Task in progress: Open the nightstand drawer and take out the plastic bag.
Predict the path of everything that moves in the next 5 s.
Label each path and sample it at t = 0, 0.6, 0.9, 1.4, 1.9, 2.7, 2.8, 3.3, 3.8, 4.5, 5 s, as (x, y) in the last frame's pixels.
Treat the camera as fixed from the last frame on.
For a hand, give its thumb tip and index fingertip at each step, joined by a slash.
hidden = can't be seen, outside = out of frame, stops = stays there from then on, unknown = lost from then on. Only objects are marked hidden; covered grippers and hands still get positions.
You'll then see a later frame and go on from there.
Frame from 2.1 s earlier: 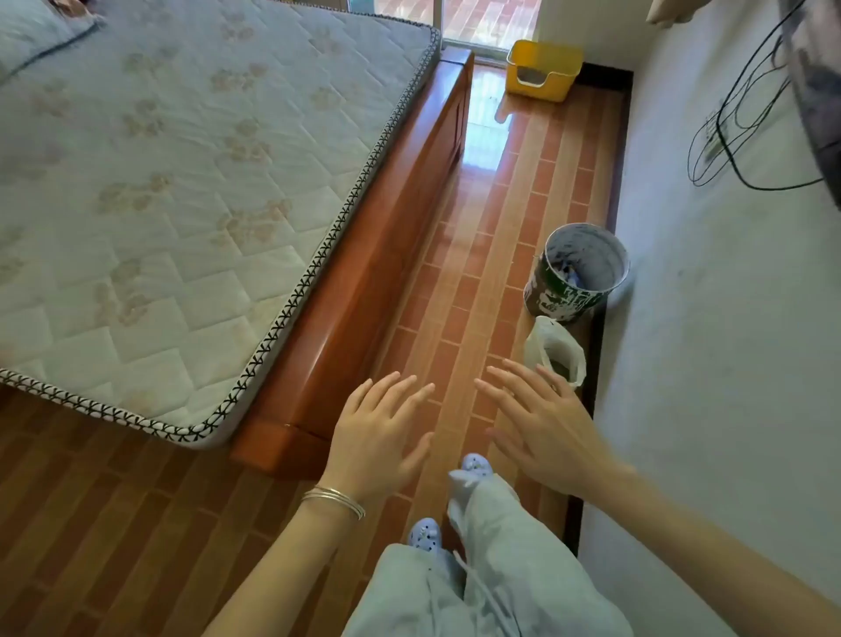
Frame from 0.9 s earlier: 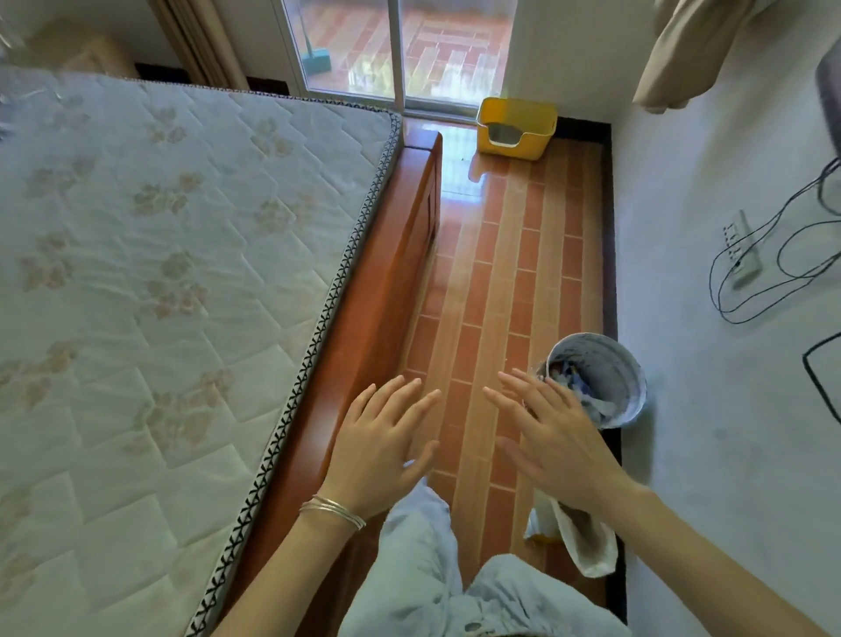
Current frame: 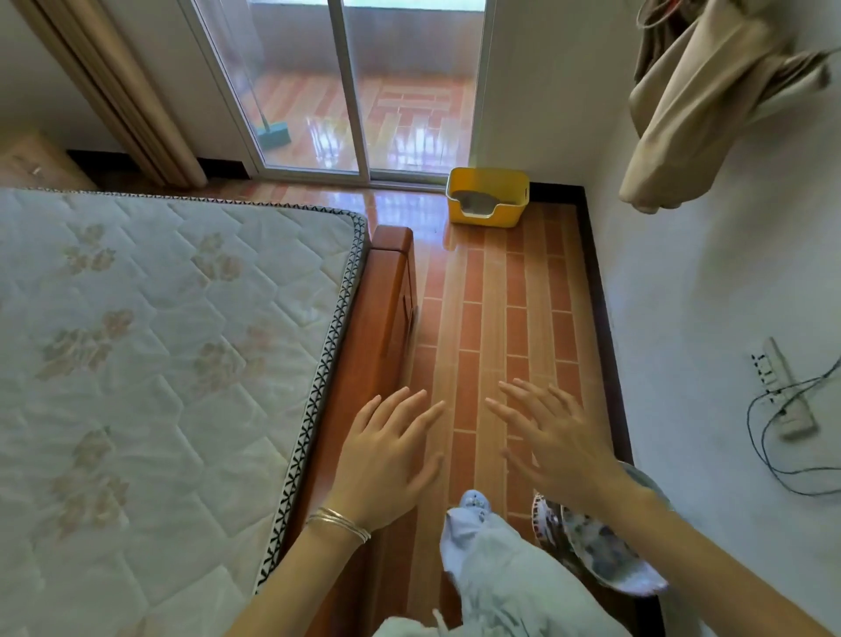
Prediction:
left hand: (440, 450)/(441, 406) (461, 271)/(459, 249) (444, 183)/(445, 167) (442, 139)/(441, 129) (458, 81)/(451, 73) (373, 47)/(364, 42) (357, 41)/(347, 37) (297, 45)/(287, 45) (231, 31)/(222, 34) (105, 21)/(97, 23) (38, 19)/(29, 24)
right hand: (502, 445)/(490, 401) (507, 279)/(495, 248) (486, 197)/(478, 174) (475, 133)/(470, 125) (489, 70)/(477, 63) (396, 39)/(383, 38) (380, 31)/(366, 29) (310, 25)/(298, 30) (244, 17)/(231, 18) (133, 23)/(117, 21) (63, 15)/(50, 18)

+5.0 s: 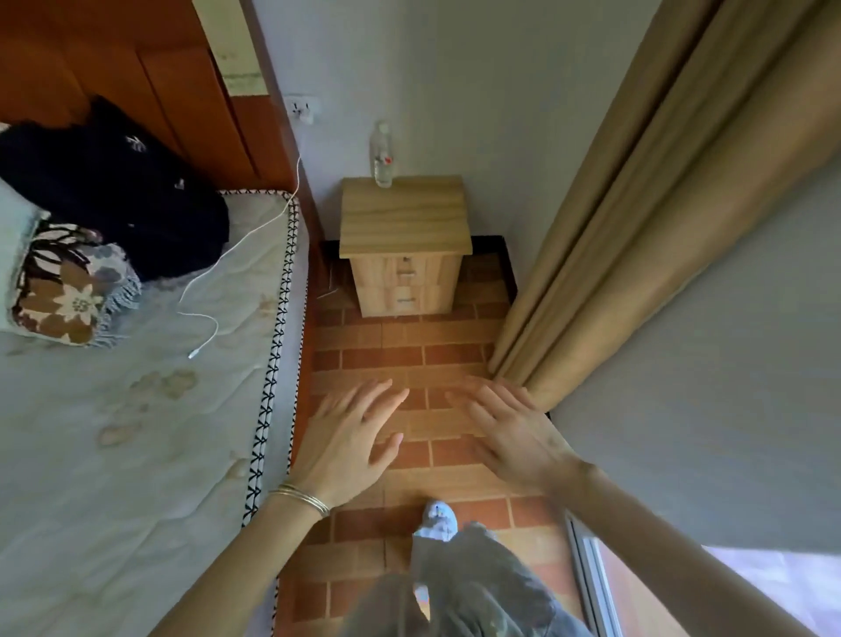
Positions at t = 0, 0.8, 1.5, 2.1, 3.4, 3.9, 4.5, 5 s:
clear plastic bag: hidden hidden hidden hidden (404, 270) (400, 277) (393, 267) (405, 288)
left hand: (399, 432)/(401, 391) (366, 231)/(370, 221) (382, 272)/(383, 262) (378, 288)/(379, 276) (383, 312)/(388, 291) (375, 309)/(377, 289) (380, 283)/(382, 261) (394, 306)/(403, 279)
right hand: (472, 436)/(457, 400) (410, 246)/(406, 236) (400, 286)/(397, 269) (399, 290)/(404, 271) (414, 294)/(412, 286) (405, 289)/(403, 273) (408, 278)/(404, 271) (416, 295)/(409, 288)

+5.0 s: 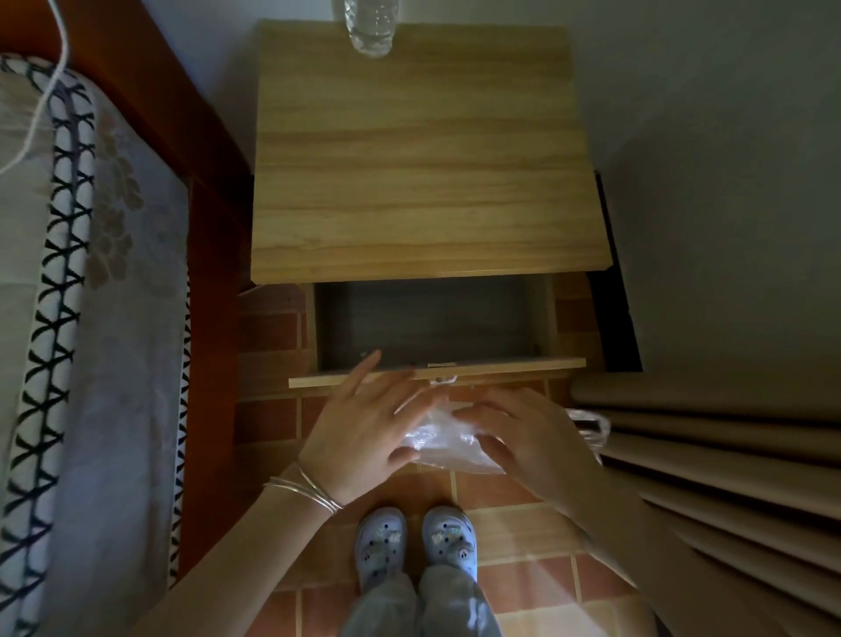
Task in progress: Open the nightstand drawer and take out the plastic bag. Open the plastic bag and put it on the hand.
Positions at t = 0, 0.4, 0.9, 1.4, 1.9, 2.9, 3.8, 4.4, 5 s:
wooden nightstand top drawer: (436, 339) (436, 339) (434, 340) (436, 306) (432, 292) (432, 292) hidden hidden hidden
clear plastic bag: (453, 437) (446, 430) (429, 415) (421, 370) (429, 349) hidden hidden hidden hidden
left hand: (414, 463)/(443, 389) (380, 456)/(406, 431) (380, 442)/(390, 426) (378, 371)/(383, 367) (375, 354)/(385, 347) unknown
right hand: (480, 433)/(459, 418) (472, 432)/(480, 402) (453, 417)/(483, 375) (447, 380)/(473, 324) (471, 341)/(475, 288) unknown

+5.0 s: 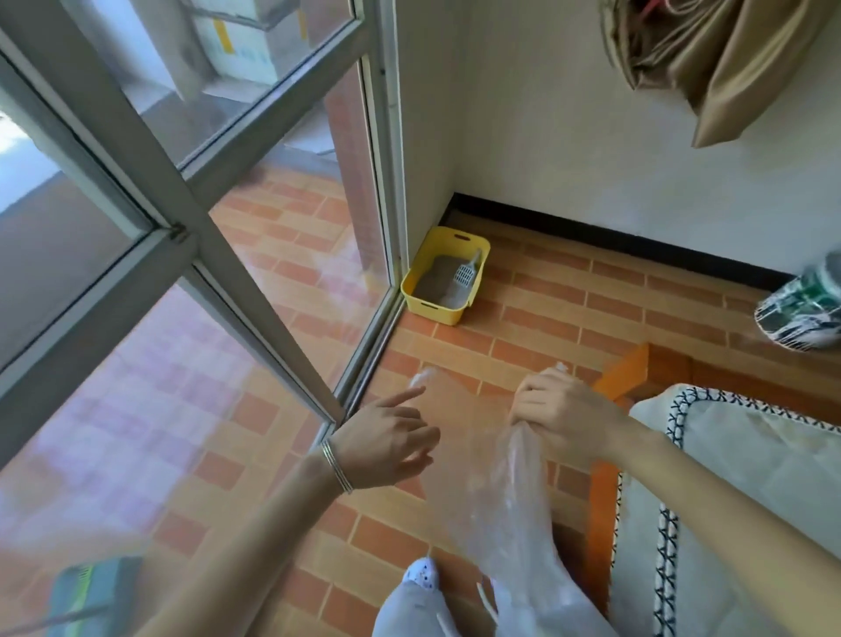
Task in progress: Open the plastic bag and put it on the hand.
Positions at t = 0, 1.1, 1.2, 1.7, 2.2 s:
clear plastic bag: (497, 506) (556, 244) (552, 227) (533, 204) (549, 170)
left hand: (430, 456)/(420, 451) (518, 219)/(522, 211) (517, 207)/(523, 200) (487, 217)/(489, 205) (510, 187)/(513, 178)
right hand: (532, 417)/(516, 427) (569, 215)/(573, 215) (562, 200)/(566, 199) (538, 170)/(536, 174) (540, 148)/(529, 153)

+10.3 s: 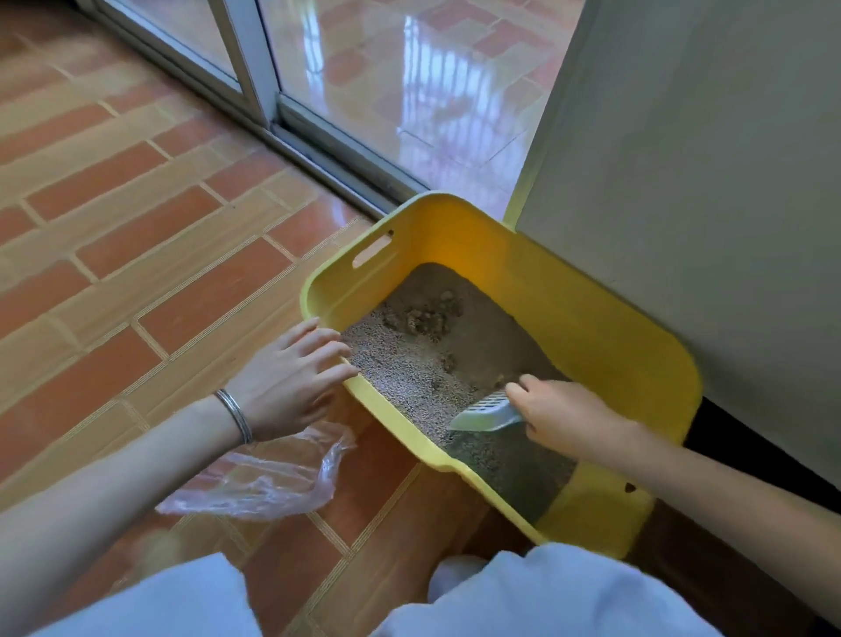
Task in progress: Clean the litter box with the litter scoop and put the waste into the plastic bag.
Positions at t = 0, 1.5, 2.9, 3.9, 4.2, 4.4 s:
light blue slotted litter scoop: (489, 412) (447, 366) (451, 349) (281, 436) stops
left hand: (332, 398)/(349, 372) (348, 385)/(355, 365) (326, 390)/(340, 374) (179, 447)/(190, 429) (184, 454)/(198, 429) (187, 456)/(201, 430)
right hand: (529, 412)/(516, 402) (465, 379)/(476, 374) (485, 380)/(489, 375) (333, 455)/(319, 439) (340, 452)/(314, 436) (324, 454)/(314, 444)

